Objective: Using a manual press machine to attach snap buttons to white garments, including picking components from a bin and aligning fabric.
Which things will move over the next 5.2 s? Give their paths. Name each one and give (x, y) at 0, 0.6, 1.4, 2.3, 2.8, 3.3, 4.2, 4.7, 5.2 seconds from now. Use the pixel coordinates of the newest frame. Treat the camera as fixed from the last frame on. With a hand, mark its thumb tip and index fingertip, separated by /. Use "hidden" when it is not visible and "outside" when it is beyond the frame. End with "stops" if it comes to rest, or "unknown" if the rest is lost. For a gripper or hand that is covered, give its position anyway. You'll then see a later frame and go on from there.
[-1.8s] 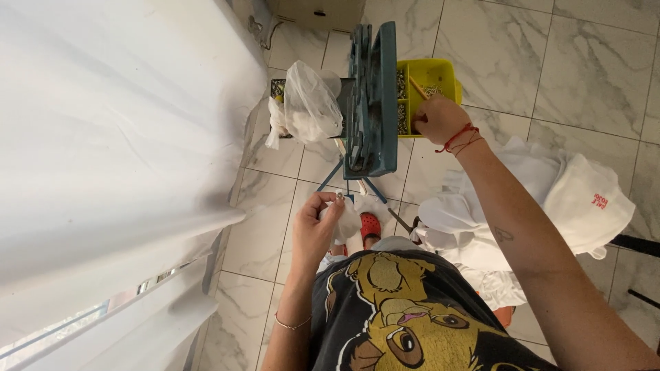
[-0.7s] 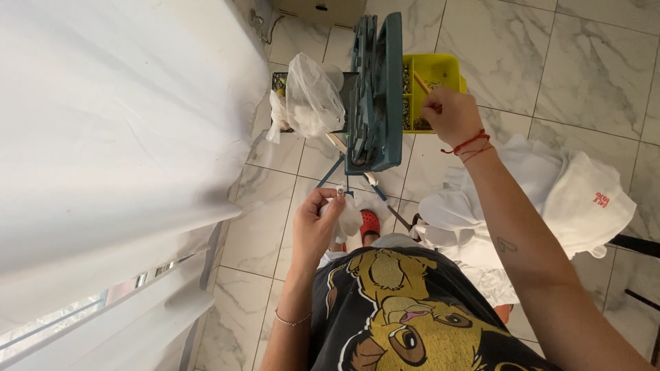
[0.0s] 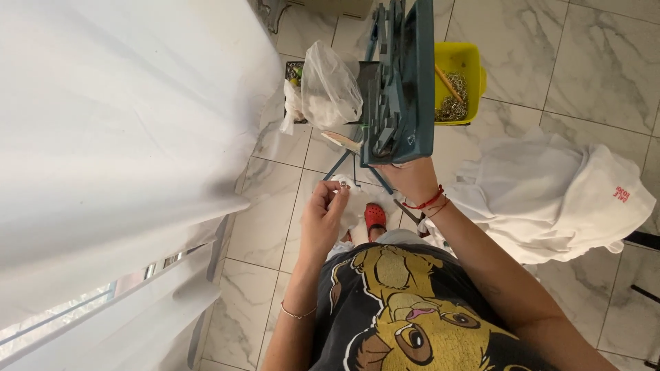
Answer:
white baby garment with orange bear print: (354, 204) (379, 201) (589, 270) (592, 231) (593, 235) (613, 226) (578, 225) (577, 207) (579, 208)
left hand: (343, 191)/(345, 193) (423, 267)/(430, 247) (576, 230)/(585, 219) (559, 208)/(556, 196) (603, 237)/(593, 214) (628, 205)/outside (529, 234)/(526, 219) (528, 199)/(520, 191) (530, 198)/(522, 192)
right hand: (374, 147)/(382, 137) (397, 211)/(396, 195) outside outside (648, 236)/outside (653, 241)/outside (576, 273)/(594, 273) (545, 210)/(556, 198) (538, 205)/(545, 199)

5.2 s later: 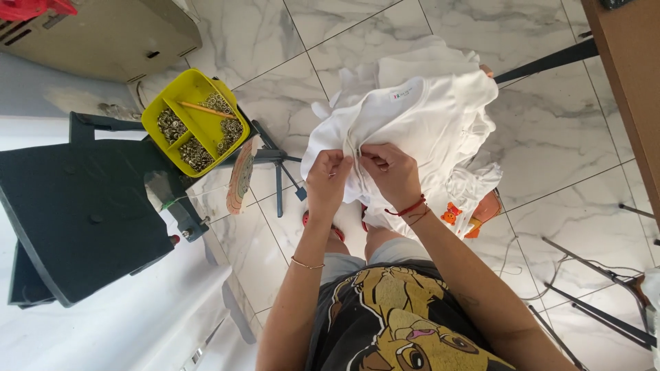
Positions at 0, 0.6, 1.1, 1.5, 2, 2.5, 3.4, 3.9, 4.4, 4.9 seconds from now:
white baby garment with orange bear print: (397, 134) (397, 133) (385, 164) (254, 303) (204, 314) (184, 276) (207, 261) (201, 268) (194, 324) (230, 280)
left hand: (349, 158)/(344, 154) (354, 156)/(351, 156) (371, 211)/(367, 205) (219, 285)/(217, 276) (194, 300)/(199, 296) (173, 246)/(181, 243) (176, 245)/(184, 241) (167, 261)/(165, 252) (193, 308)/(175, 297) (234, 293)/(206, 265)
right hand: (362, 158)/(363, 147) (362, 159)/(364, 148) (395, 204)/(392, 195) (273, 280)/(269, 278) (203, 294)/(204, 286) (134, 257)/(145, 244) (218, 229)/(224, 215) (215, 223)/(219, 217) (195, 298)/(189, 299) (244, 272)/(241, 274)

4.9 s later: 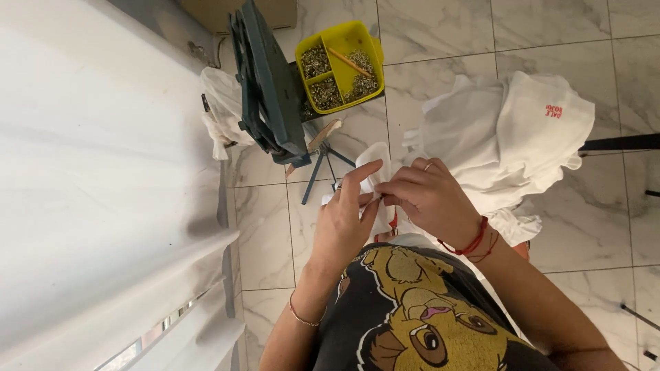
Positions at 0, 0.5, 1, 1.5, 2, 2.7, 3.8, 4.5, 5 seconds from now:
white baby garment with orange bear print: (375, 191) (368, 183) (365, 189) (326, 197) (320, 196) (338, 235) (330, 194) (328, 207) (394, 210)
left hand: (375, 203)/(375, 165) (385, 201)/(392, 177) (392, 218)/(367, 197) (336, 208)/(331, 212) (312, 200)/(310, 198) (350, 245)/(344, 238) (323, 214)/(322, 215) (319, 221)/(315, 219) (375, 239)/(375, 176)
right hand: (384, 191)/(381, 191) (390, 193)/(385, 195) (386, 191)/(378, 197) (330, 95)/(332, 100) (307, 55)/(324, 53) (299, 128)/(307, 129) (344, 89)/(341, 81) (298, 155)/(320, 161) (415, 195)/(418, 190)

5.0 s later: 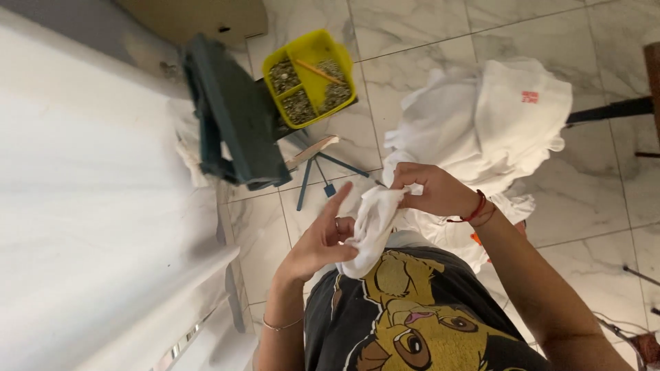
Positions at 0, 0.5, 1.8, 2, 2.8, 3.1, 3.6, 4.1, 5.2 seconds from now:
white baby garment with orange bear print: (373, 222) (508, 164) (493, 148) (478, 152) (498, 157) (494, 154) (484, 156) (499, 149) (502, 148)
left hand: (356, 255)/(350, 189) (465, 141)/(428, 130) (481, 93)/(462, 88) (470, 95)/(472, 74) (510, 138)/(498, 132) (512, 152)/(507, 148) (446, 178)/(431, 168) (522, 158)/(535, 147) (543, 157)/(541, 151)
right hand: (393, 203)/(395, 198) (548, 126)/(560, 118) (520, 186)/(516, 185) (509, 193)/(516, 181) (531, 158)/(530, 152) (525, 157)/(524, 156) (528, 171)/(531, 169) (533, 158)/(533, 156) (540, 159)/(538, 152)

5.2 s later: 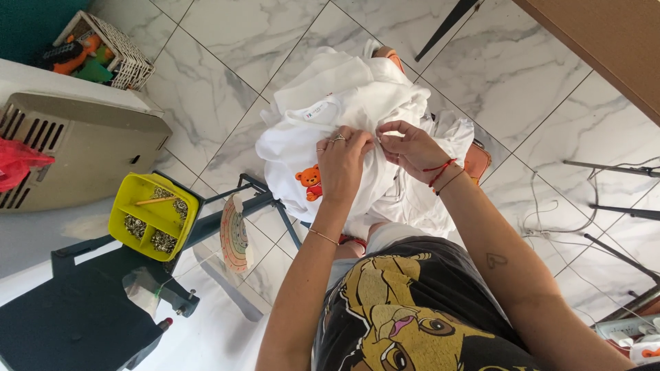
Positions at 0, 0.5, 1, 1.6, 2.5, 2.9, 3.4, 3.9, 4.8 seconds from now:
white baby garment with orange bear print: (340, 155) (337, 155) (335, 154) (336, 157) (334, 159) (333, 158) (329, 158) (322, 157) (193, 350)
left hand: (373, 142)/(369, 138) (382, 147)/(371, 131) (378, 150)/(370, 137) (357, 136)/(346, 121) (275, 141)/(256, 149) (264, 132)/(258, 128) (378, 150)/(368, 144) (378, 157)/(362, 154) (190, 358)/(195, 351)
right hand: (381, 138)/(380, 128) (381, 141)/(383, 132) (381, 140)/(384, 130) (379, 142)/(383, 132) (375, 144)/(383, 132) (372, 140)/(379, 132) (380, 142)/(381, 136) (376, 146)/(375, 141) (181, 337)/(194, 325)

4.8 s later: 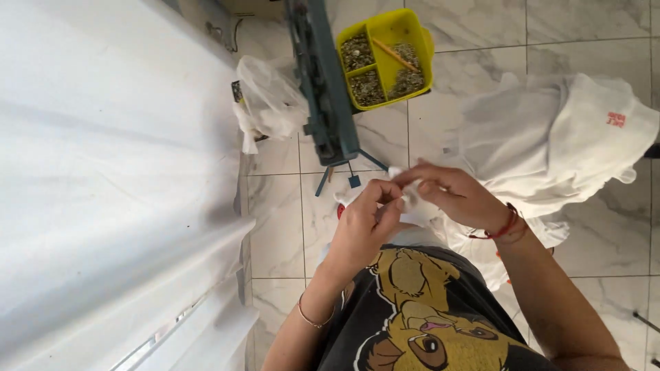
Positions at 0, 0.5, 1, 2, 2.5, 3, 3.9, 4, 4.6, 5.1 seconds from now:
white baby garment with orange bear print: (397, 201) (301, 214) (346, 216) (459, 212) (559, 171) (564, 147) (553, 164) (560, 163) (580, 157) (559, 159)
left hand: (397, 206)/(399, 203) (335, 198)/(340, 199) (335, 190)/(339, 189) (506, 241)/(512, 241) (511, 97)/(503, 98) (540, 86)/(526, 89) (521, 187)/(507, 171) (541, 163)/(549, 149) (609, 130)/(632, 90) (507, 171)/(531, 154)
right hand: (416, 182)/(395, 182) (341, 225)/(341, 196) (347, 235)/(351, 229) (449, 224)/(441, 214) (631, 158)/(637, 150) (573, 181)/(567, 181) (572, 196)/(570, 215) (569, 195)/(564, 206) (587, 188)/(597, 170) (573, 214)/(595, 208)

